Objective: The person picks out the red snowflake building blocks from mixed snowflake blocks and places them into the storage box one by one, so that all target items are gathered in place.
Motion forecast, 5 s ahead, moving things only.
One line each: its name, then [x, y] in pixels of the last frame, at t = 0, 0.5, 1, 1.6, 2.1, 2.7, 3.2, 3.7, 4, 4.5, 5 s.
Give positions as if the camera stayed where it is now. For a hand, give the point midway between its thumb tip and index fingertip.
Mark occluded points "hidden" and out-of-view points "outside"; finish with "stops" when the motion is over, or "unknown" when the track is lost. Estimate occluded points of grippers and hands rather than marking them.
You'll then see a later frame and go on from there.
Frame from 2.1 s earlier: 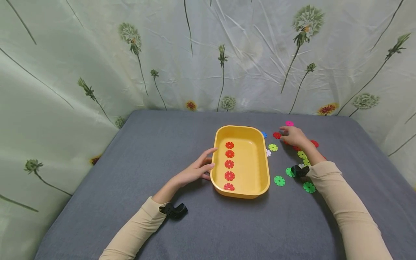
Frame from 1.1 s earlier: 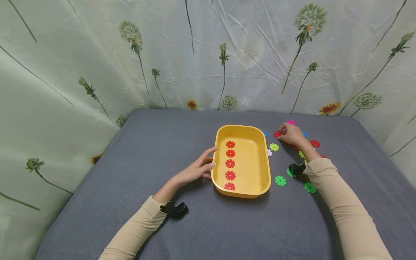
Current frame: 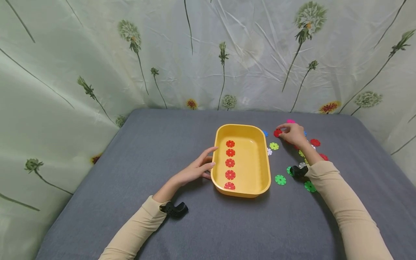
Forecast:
red snowflake block: [278, 133] [279, 133] [280, 132] [272, 129] [268, 127] [260, 130] [256, 133] [251, 135] [250, 136] [247, 140] [245, 143]
right hand: [278, 132] [281, 131] [281, 131] [273, 128] [269, 126] [261, 129] [256, 132] [252, 133] [250, 134] [246, 138] [244, 140]

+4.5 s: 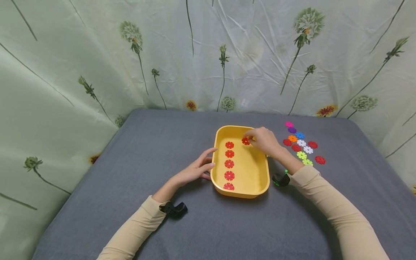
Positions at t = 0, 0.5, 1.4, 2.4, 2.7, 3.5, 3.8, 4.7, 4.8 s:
right hand: [245, 139] [243, 141] [244, 141] [249, 133] [255, 132] [269, 131] [275, 133] [288, 139] [288, 141]

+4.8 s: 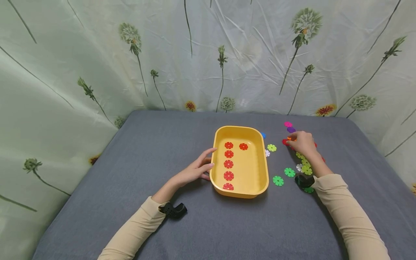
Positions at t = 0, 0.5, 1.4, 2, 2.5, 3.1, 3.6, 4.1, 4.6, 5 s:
red snowflake block: [286, 142] [286, 141] [286, 141] [285, 140] [285, 138] [284, 136] [280, 134] [276, 133] [271, 133] [263, 136]
right hand: [287, 140] [287, 142] [287, 142] [285, 140] [287, 137] [286, 134] [283, 132] [280, 132] [273, 131] [264, 134]

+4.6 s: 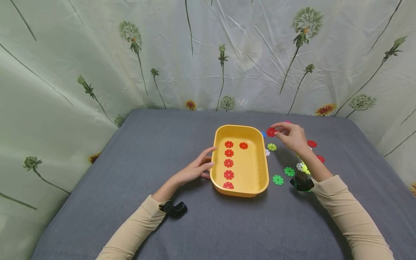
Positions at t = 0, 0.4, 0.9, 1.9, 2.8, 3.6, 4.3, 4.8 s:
red snowflake block: [271, 132] [264, 135] [256, 138] [244, 148] [244, 152] stops
right hand: [273, 130] [264, 133] [258, 137] [242, 146] [243, 149] [243, 149] [247, 141] [255, 140]

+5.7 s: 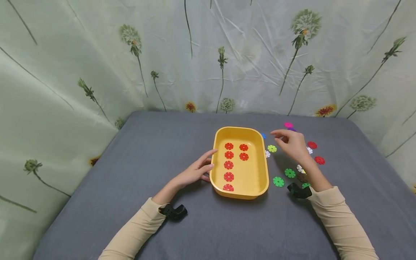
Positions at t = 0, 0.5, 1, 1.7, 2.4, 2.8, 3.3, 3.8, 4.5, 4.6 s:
red snowflake block: [295, 148] [295, 148] [295, 148] [295, 148] [295, 148] [294, 147] [294, 146] [293, 144] [289, 139] [288, 138]
right hand: [273, 136] [284, 136] [293, 139] [297, 146] [296, 149] [295, 147] [293, 146] [294, 143] [290, 137] [289, 136]

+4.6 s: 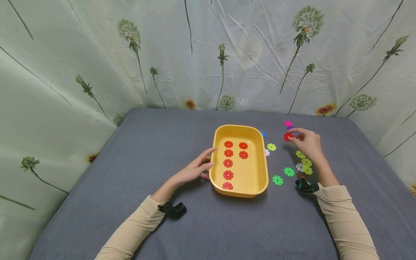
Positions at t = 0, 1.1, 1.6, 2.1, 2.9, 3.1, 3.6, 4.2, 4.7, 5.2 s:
red snowflake block: [288, 136] [277, 135] [271, 136] [265, 139] [253, 147] [251, 149] [249, 151] [245, 158] [244, 162] [244, 164]
right hand: [289, 135] [276, 134] [271, 136] [264, 138] [253, 146] [251, 147] [246, 151] [242, 158] [241, 162] [241, 162]

